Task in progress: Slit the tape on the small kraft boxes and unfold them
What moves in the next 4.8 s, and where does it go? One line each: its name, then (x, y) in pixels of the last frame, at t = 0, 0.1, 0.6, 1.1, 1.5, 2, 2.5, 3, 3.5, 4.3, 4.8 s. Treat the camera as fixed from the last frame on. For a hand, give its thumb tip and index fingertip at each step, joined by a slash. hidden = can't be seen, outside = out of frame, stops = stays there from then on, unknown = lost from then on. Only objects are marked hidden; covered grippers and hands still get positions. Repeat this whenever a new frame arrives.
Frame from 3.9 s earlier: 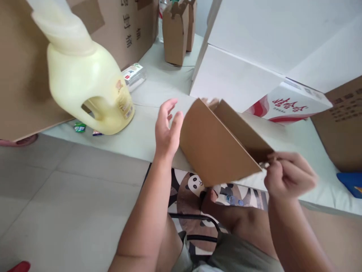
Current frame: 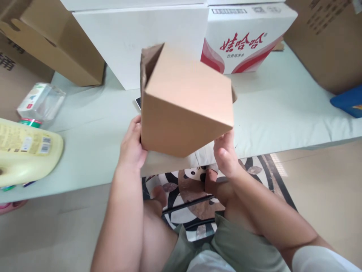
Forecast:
small kraft box: (186, 102) (185, 103) (205, 114) (204, 116) (204, 116) (207, 118) (206, 115) (206, 116) (208, 116) (207, 117) (203, 113)
white utility knife: hidden hidden hidden (222, 119) (229, 118) (277, 159) (258, 168) (252, 169) (246, 173) (252, 168) (270, 148)
left hand: (141, 121)/(144, 117) (143, 122)/(160, 121) (184, 131)/(181, 125) (187, 140)/(195, 126) (195, 150)/(198, 126) (210, 157)/(203, 127) (211, 158)/(203, 126) (212, 158)/(204, 127) (215, 156)/(205, 128) (213, 154)/(202, 127) (209, 158)/(193, 123)
right hand: (217, 152)/(225, 116) (215, 156)/(222, 119) (221, 155)/(215, 140) (227, 126)/(224, 121) (220, 132)/(217, 125) (256, 152)/(259, 142) (237, 158)/(228, 147) (234, 155)/(226, 150) (227, 152)/(221, 149) (233, 150)/(222, 150) (261, 144)/(252, 127)

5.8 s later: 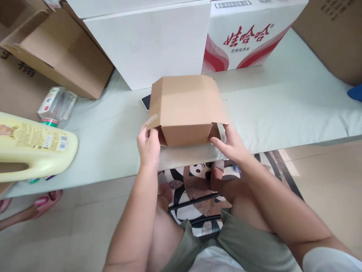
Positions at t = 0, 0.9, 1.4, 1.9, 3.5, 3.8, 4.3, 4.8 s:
small kraft box: (186, 110) (195, 112) (196, 118) (176, 122) (341, 12) hidden hidden hidden
small kraft box: (65, 57) (65, 57) (65, 57) (65, 57) (65, 57) (65, 57) (65, 57) (76, 63)
left hand: (155, 124)/(159, 123) (180, 133)/(169, 125) (156, 122)/(156, 122) unknown
right hand: (211, 138)/(211, 118) (233, 120)/(231, 126) (251, 119)/(248, 126) (231, 123)/(229, 126) (329, 66)/(349, 64) (290, 95)/(295, 91) (152, 101)/(149, 95) (56, 85)/(52, 80)

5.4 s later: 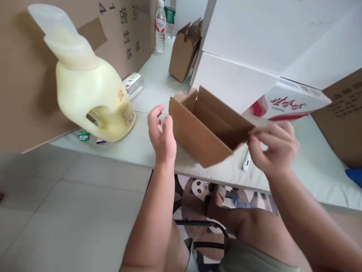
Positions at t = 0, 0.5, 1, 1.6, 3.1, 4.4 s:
small kraft box: (209, 127) (224, 148) (228, 154) (226, 155) (238, 142) (227, 141)
white utility knife: (247, 160) (247, 160) (247, 160) (247, 160) hidden (249, 151)
left hand: (167, 114)/(168, 113) (220, 122)/(210, 122) (231, 125)/(228, 117) (219, 128)/(227, 126) unknown
right hand: (247, 137)/(248, 146) (259, 156)/(262, 145) (267, 172)/(266, 159) (268, 177)/(263, 163) (261, 165)/(288, 154) (245, 156)/(242, 152)

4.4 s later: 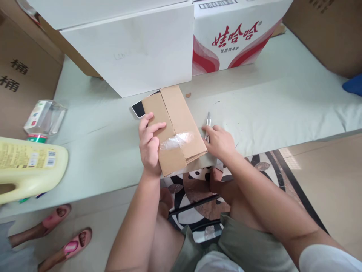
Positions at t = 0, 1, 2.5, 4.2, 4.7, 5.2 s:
small kraft box: (174, 130) (178, 136) (186, 135) (176, 125) (179, 137) (159, 130)
white utility knife: (208, 127) (231, 181) (249, 196) (228, 125) stops
left hand: (154, 139)/(165, 127) (164, 142)/(176, 130) (168, 140)/(181, 132) (148, 135)/(145, 132) unknown
right hand: (204, 136)/(203, 130) (212, 179)/(203, 171) (228, 176)/(215, 181) (208, 138)/(214, 126) (235, 129)/(226, 127) (224, 124)/(228, 115)

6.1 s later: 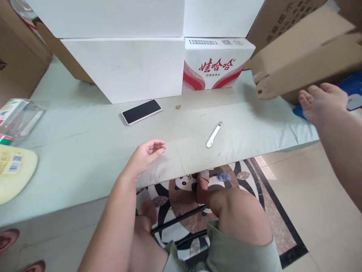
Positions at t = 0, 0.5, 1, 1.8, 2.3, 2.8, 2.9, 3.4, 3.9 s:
small kraft box: (219, 90) (247, 71) stops
small kraft box: (68, 57) (68, 57) (68, 57) (53, 79) (40, 98) (147, 148) (158, 145) (177, 138) (174, 143)
left hand: (167, 150)/(165, 145) (160, 147)/(161, 147) (108, 143)/(129, 128) (58, 157)/(66, 143) (31, 169)/(42, 165) (80, 155)/(89, 139) (106, 149)/(116, 144) (146, 146)/(137, 126) (141, 148)/(147, 139)

